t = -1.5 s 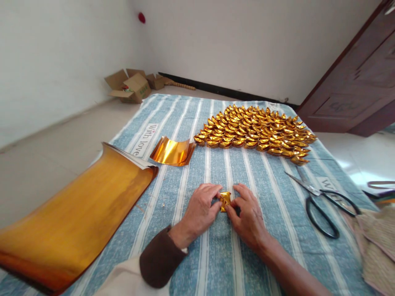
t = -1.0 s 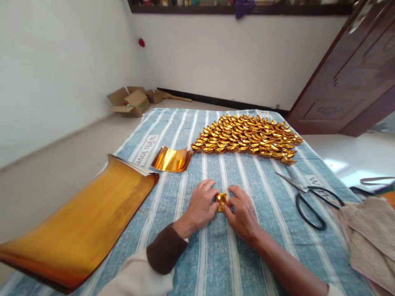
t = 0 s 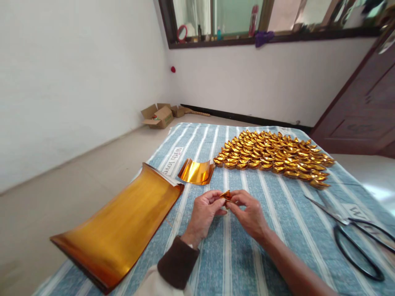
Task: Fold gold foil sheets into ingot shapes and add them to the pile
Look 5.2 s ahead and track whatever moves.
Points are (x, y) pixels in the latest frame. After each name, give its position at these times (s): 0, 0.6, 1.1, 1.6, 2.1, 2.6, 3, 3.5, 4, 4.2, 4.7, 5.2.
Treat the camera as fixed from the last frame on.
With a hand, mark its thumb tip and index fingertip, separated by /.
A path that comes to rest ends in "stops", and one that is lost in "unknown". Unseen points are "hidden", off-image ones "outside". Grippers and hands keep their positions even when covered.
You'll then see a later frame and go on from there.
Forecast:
right hand: (227, 203)/(228, 206) (229, 202)/(229, 210) (231, 201)/(233, 210) (231, 201)/(233, 209) (231, 203)/(233, 211) (229, 206)/(230, 205) (229, 207)/(228, 197) stops

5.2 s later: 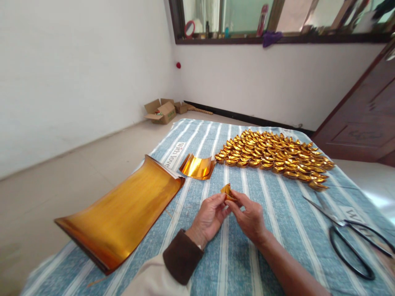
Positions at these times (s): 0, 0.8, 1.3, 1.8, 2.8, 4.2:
right hand: (229, 201)/(227, 192) (229, 203)/(226, 194) (231, 202)/(226, 199) (231, 202)/(227, 198) (231, 201)/(226, 201) (232, 200)/(227, 195)

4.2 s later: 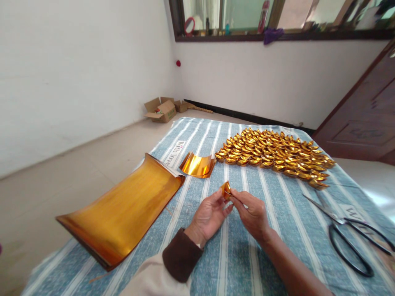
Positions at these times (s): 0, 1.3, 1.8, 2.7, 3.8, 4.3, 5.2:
left hand: (222, 190)/(225, 190) (228, 201)/(229, 192) (225, 197)/(226, 194) (227, 198)/(226, 196) stops

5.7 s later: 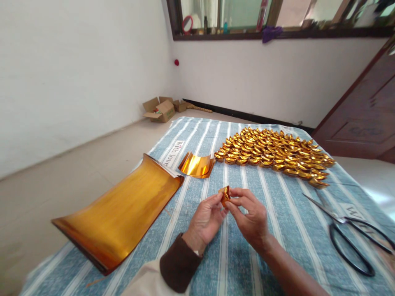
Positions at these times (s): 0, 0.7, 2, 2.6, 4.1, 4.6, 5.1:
small folded gold foil piece: (225, 195) (229, 205) (230, 206) (231, 204) (224, 194) stops
left hand: (223, 195)/(226, 191) (229, 201)/(231, 197) (230, 201)/(230, 201) (230, 200)/(230, 199) (225, 196)/(225, 192) (224, 195)/(224, 192) (227, 198)/(226, 196)
right hand: (230, 202)/(226, 203) (232, 197)/(228, 196) (234, 198)/(228, 200) (235, 195)/(233, 200) (233, 201)/(224, 200) stops

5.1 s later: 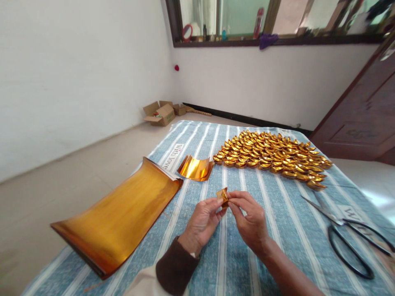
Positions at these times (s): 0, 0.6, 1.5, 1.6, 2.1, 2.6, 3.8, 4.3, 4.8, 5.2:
small folded gold foil piece: (223, 197) (222, 197) (223, 197) (223, 197) (224, 197) (224, 198) (233, 194) (238, 204) (238, 203) (235, 201)
left hand: (225, 200)/(225, 199) (226, 201)/(226, 198) (226, 201)/(227, 196) (226, 201)/(227, 197) (222, 197)/(222, 197) (223, 199)/(223, 197) (219, 196)/(220, 195) (221, 202)/(221, 198) (230, 206)/(229, 198) (237, 201)/(239, 196)
right hand: (232, 202)/(224, 204) (231, 202)/(223, 198) (230, 202)/(225, 203) (231, 201)/(226, 204) (233, 200)/(228, 203) (231, 201)/(227, 204) (238, 199)/(237, 199) (245, 209)/(239, 205) (242, 208)/(237, 203) (240, 206)/(234, 203)

